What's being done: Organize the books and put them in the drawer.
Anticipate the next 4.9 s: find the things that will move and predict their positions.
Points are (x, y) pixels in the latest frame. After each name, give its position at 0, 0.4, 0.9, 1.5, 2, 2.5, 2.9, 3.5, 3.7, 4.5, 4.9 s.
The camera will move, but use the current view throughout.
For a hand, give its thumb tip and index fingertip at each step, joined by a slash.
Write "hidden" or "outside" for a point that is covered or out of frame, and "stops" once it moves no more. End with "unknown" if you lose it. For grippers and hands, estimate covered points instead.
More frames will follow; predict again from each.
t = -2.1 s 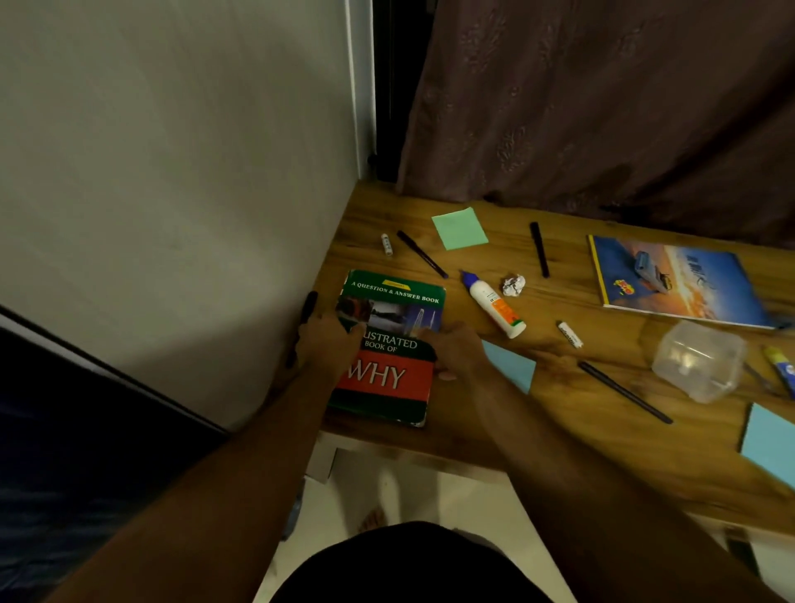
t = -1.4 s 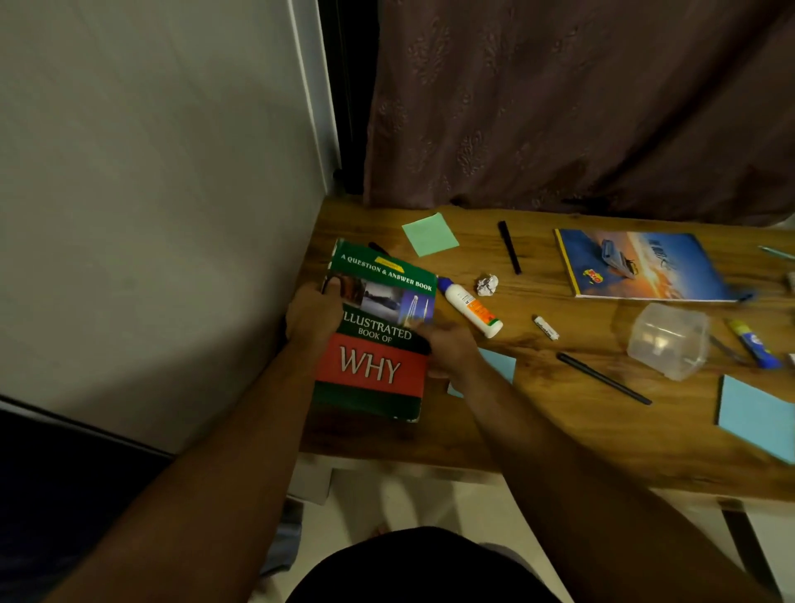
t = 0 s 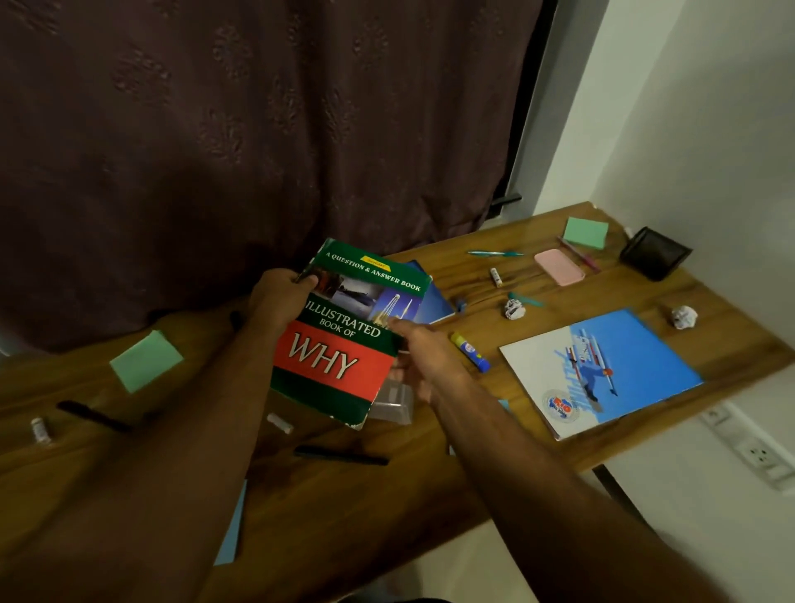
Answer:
green and red illustrated book: (348, 329) (360, 288) (378, 293) (372, 308) (373, 306) (370, 290) (404, 249) (582, 295) (625, 337) (614, 369) (605, 367)
blue notebook with yellow spine: (429, 298) (429, 298) (429, 298) (429, 298) (435, 299) (432, 274) (457, 182) (482, 375) (504, 402) (635, 354) (638, 351)
blue and white skier notebook: (600, 370) (600, 370) (600, 370) (600, 370) (600, 370) (600, 370) (600, 370) (600, 370) (600, 370) (600, 370) (522, 451)
left hand: (313, 277)/(311, 288) (343, 240)/(339, 246) (377, 252)/(373, 253) (367, 273)/(361, 270) (377, 276)/(365, 273) (384, 259)/(372, 251) (405, 209)/(396, 199) (591, 248)/(577, 237) (634, 290)/(619, 279) (612, 332)/(595, 325) (608, 326)/(588, 316)
right hand: (385, 320)/(383, 333) (385, 284)/(379, 296) (398, 302)/(405, 321) (381, 302)/(393, 333) (388, 291)/(393, 314) (388, 286)/(386, 303) (430, 266)/(416, 277) (607, 317)/(604, 332) (651, 362)/(638, 366) (642, 376)/(634, 388) (640, 366)/(632, 385)

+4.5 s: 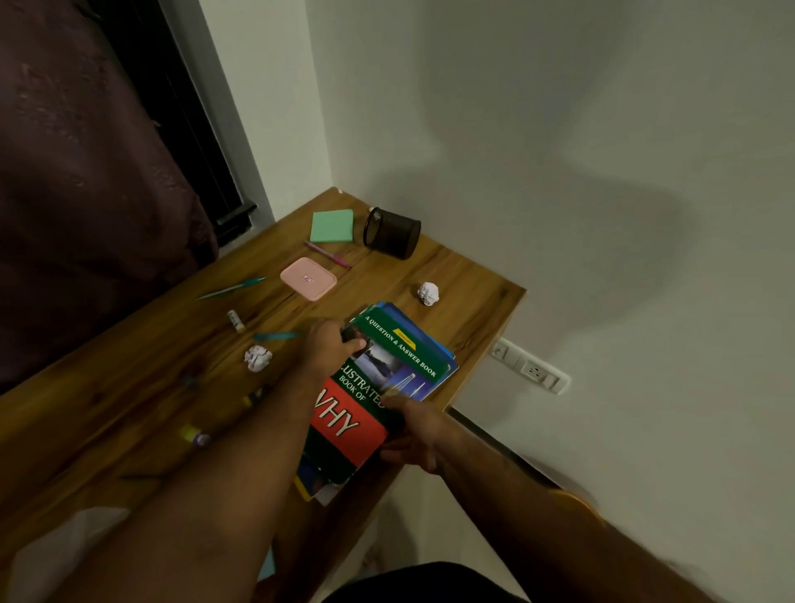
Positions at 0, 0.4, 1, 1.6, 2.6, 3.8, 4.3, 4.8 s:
green and red illustrated book: (369, 389) (365, 387) (363, 385) (367, 299) (363, 328) (372, 380) (367, 375) (364, 368)
blue notebook with yellow spine: (416, 333) (412, 327) (405, 319) (385, 201) (329, 242) (374, 294) stops
blue and white skier notebook: (327, 494) (328, 489) (334, 495) (310, 192) (361, 209) hidden hidden hidden
left hand: (363, 343)/(349, 339) (359, 337)/(343, 330) (360, 340)/(347, 335) (331, 271)/(324, 260) (327, 340)/(303, 318) (336, 364)/(332, 360) (327, 361)/(325, 360) (326, 353)/(316, 342)
right hand: (381, 398)/(387, 405) (379, 386)/(390, 398) (382, 385)/(392, 399) (401, 311)/(401, 305) (401, 314)/(399, 297) (409, 373)/(413, 377) (399, 375)/(402, 370) (398, 380)/(403, 379)

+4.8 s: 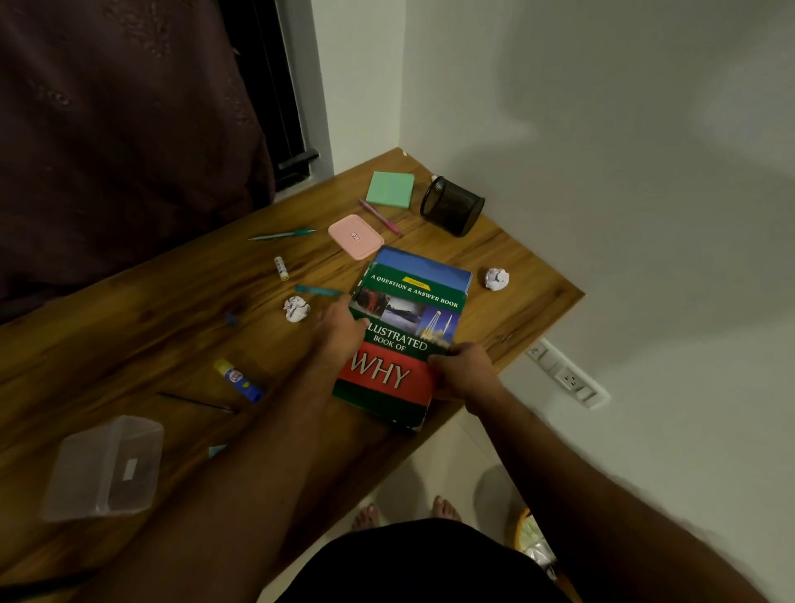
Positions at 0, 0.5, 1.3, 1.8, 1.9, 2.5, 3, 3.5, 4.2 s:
blue notebook with yellow spine: (425, 267) (440, 280) stops
wooden desk drawer: (432, 435) (432, 435) (432, 435) (432, 435) (432, 435) (424, 435) (449, 436) (476, 452) (455, 448)
left hand: (363, 318)/(355, 305) (375, 323)/(365, 300) (486, 390)/(492, 393) (404, 486)/(426, 480) (377, 500)/(409, 491) (331, 515)/(361, 474) (362, 547)/(399, 517) (457, 459)/(451, 462) (468, 475)/(429, 494)
right hand: (430, 360)/(436, 360) (423, 374)/(427, 380) (503, 368)/(494, 386) (500, 398)/(476, 432) (498, 392)/(470, 424) (502, 372)/(461, 394) (525, 394)/(486, 420) (477, 429)/(487, 434) (466, 453)/(462, 443)

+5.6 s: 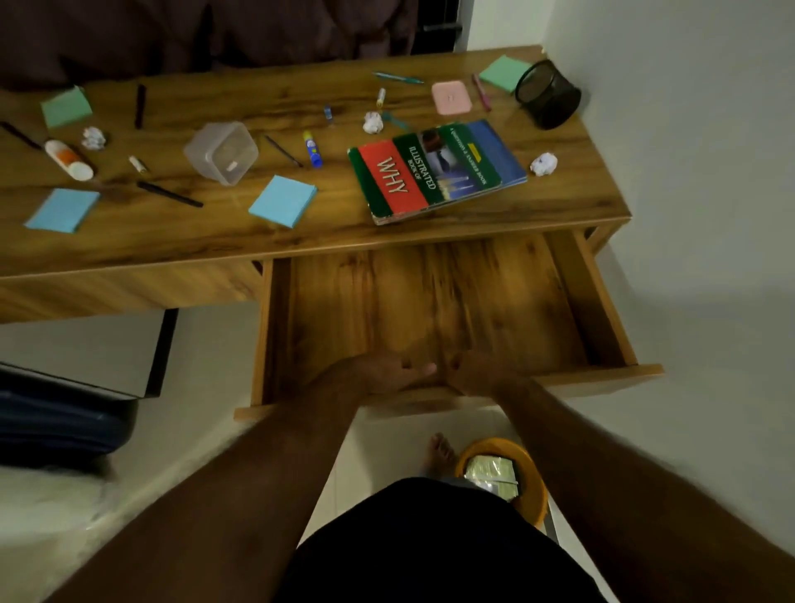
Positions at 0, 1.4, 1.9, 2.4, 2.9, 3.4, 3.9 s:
green and red illustrated book: (422, 170) (425, 177) (433, 224) (447, 263) (484, 306) (505, 361) (500, 312)
blue notebook with yellow spine: (497, 152) (494, 146) (484, 162) (451, 183) (472, 220) (491, 276) (475, 243)
wooden desk drawer: (435, 317) (418, 315) stops
left hand: (436, 366)/(411, 371) (423, 149)/(410, 136) (422, 198)/(406, 191) (406, 235)/(397, 256) (436, 282)/(427, 296) (455, 329)/(450, 342) (449, 314)/(450, 317)
right hand: (443, 373)/(453, 374) (470, 183)/(455, 211) (472, 231)/(466, 238) (492, 256)/(488, 264) (537, 293)/(532, 293) (559, 362)/(559, 367) (548, 303)/(547, 307)

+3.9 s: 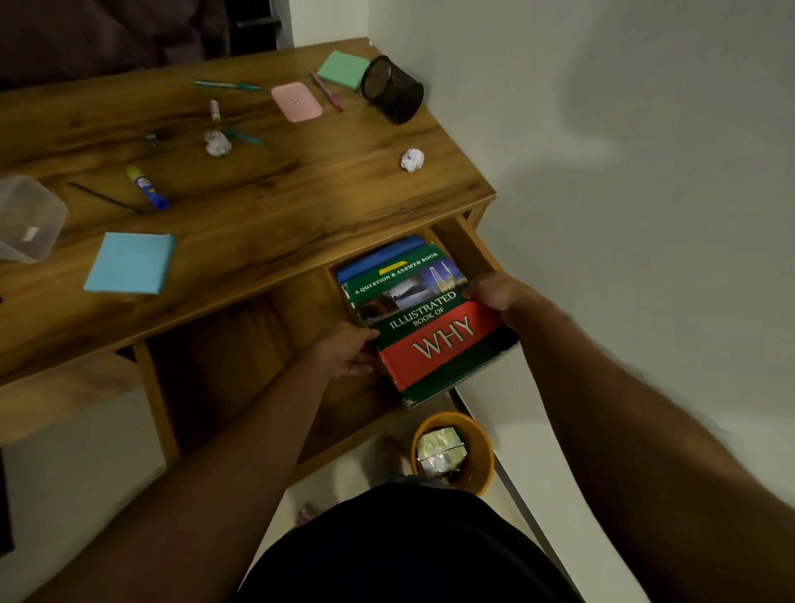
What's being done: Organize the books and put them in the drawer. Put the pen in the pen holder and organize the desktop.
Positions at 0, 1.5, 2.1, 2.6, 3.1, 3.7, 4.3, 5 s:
green and red illustrated book: (425, 316) (435, 296) (430, 297) (430, 297) (430, 297) hidden hidden hidden
blue notebook with yellow spine: (379, 255) (400, 241) (394, 246) (394, 246) hidden hidden hidden hidden
wooden desk drawer: (317, 354) (317, 354) (317, 354) (346, 349) (350, 331) (335, 286) (333, 281) (340, 274)
left hand: (377, 333)/(378, 335) (399, 318)/(395, 319) (346, 351)/(353, 352) (306, 443)/(361, 479) (260, 407)/(296, 421) (227, 278)/(247, 304) (251, 268)/(248, 290) (293, 243)/(302, 250)
right hand: (464, 295)/(462, 297) (453, 293)/(463, 280) (435, 343)/(433, 343) (452, 377)/(448, 393) (435, 329)/(420, 353) (367, 217)/(354, 257) (353, 222)/(353, 246) (333, 240)/(329, 256)

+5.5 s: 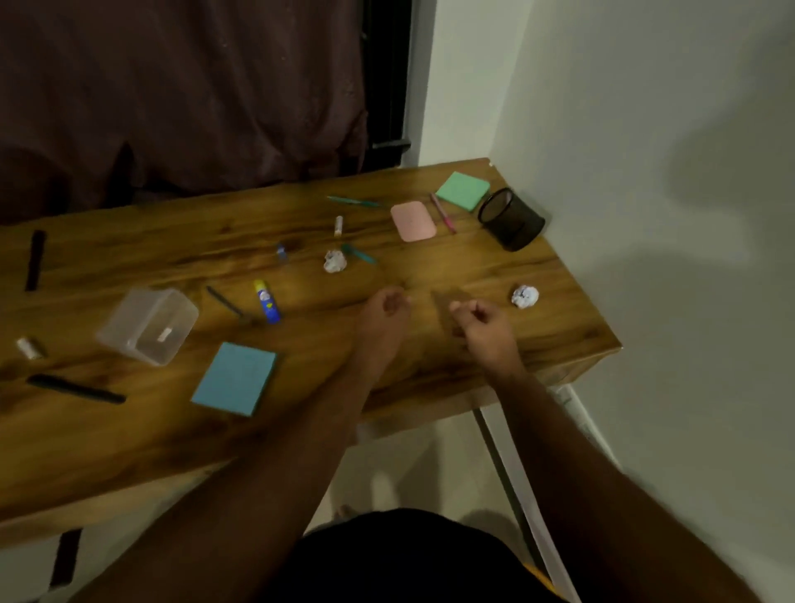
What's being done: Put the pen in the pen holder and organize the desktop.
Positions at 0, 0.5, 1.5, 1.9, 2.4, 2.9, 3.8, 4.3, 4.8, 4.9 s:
black mesh pen holder: (511, 219) (511, 219) (468, 223) (355, 282) (343, 286) (359, 266) stops
pink pen: (442, 211) (442, 211) (442, 211) (442, 211) (442, 211) (438, 204) (350, 223) (311, 224) (316, 273) (318, 271)
teal pen: (354, 201) (354, 201) (354, 201) (354, 201) (354, 201) (354, 201) (354, 201) (349, 198) (355, 165) (358, 182)
left hand: (409, 296)/(404, 290) (434, 257)/(431, 255) (422, 240)/(430, 248) (381, 291)/(327, 289) (373, 291)/(304, 291) (434, 227)/(421, 216) (360, 200)/(367, 200) (318, 186)/(336, 199) (321, 244)/(324, 241) (333, 252)/(333, 246)
right hand: (453, 303)/(453, 321) (493, 239)/(497, 243) (448, 226)/(464, 194) (367, 310)/(345, 258) (357, 316)/(331, 269) (439, 208)/(439, 213) (392, 235)/(393, 237) (361, 201)/(362, 197) (354, 182)/(353, 176) (353, 199)/(354, 192)

